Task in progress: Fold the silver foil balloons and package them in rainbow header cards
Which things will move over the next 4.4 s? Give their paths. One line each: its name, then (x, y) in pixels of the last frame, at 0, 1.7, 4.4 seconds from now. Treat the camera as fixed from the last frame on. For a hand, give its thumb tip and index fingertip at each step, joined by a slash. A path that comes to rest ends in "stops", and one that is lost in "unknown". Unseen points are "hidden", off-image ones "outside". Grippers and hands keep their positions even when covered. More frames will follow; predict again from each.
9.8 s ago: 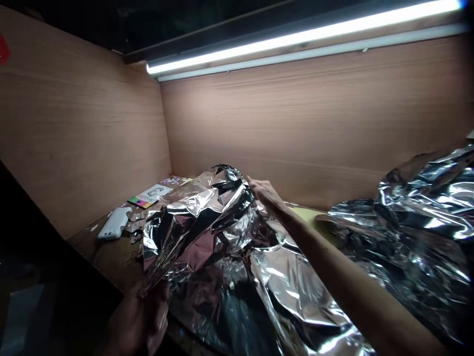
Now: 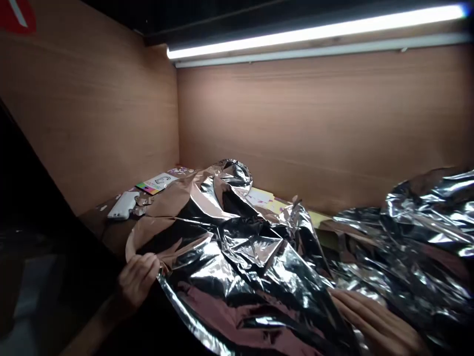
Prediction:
large silver foil balloon: (241, 272) (236, 251) (240, 235)
left hand: (151, 275)/(163, 265) (267, 152)/(246, 155) unknown
right hand: (360, 331)/(332, 303) (236, 282)/(229, 261) (204, 258)/(200, 242)

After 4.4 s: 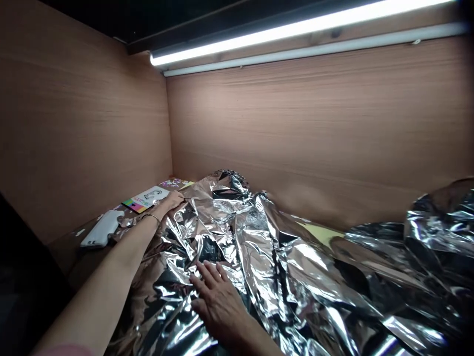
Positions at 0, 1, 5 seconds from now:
large silver foil balloon: (237, 267) (242, 287) (211, 317)
right hand: (191, 302)/(189, 277) (238, 263)/(235, 235) unknown

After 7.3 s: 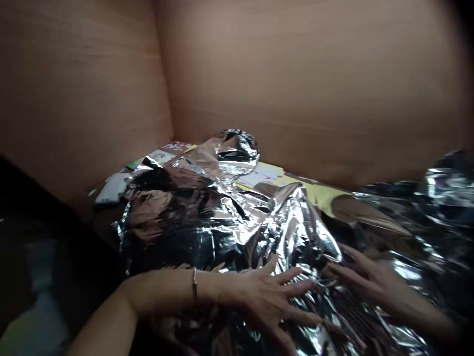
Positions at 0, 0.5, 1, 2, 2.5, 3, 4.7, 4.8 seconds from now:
large silver foil balloon: (259, 262) (270, 263) (266, 260) (244, 227) (256, 225) (249, 230) stops
left hand: outside/(331, 325) (225, 283)/(233, 250) (226, 259)/(231, 242) (190, 181)/(188, 174) (214, 230)/(220, 228) unknown

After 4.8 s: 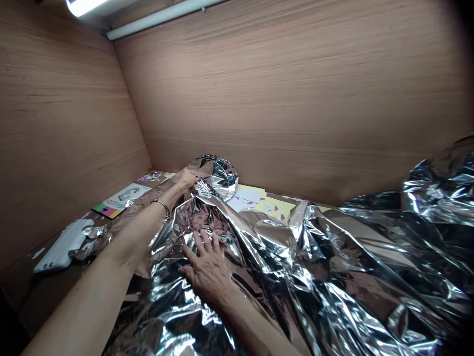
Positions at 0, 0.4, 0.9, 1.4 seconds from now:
left hand: (204, 175)/(201, 178) (214, 191)/(213, 190) (208, 176)/(205, 178) (185, 214)/(190, 204)

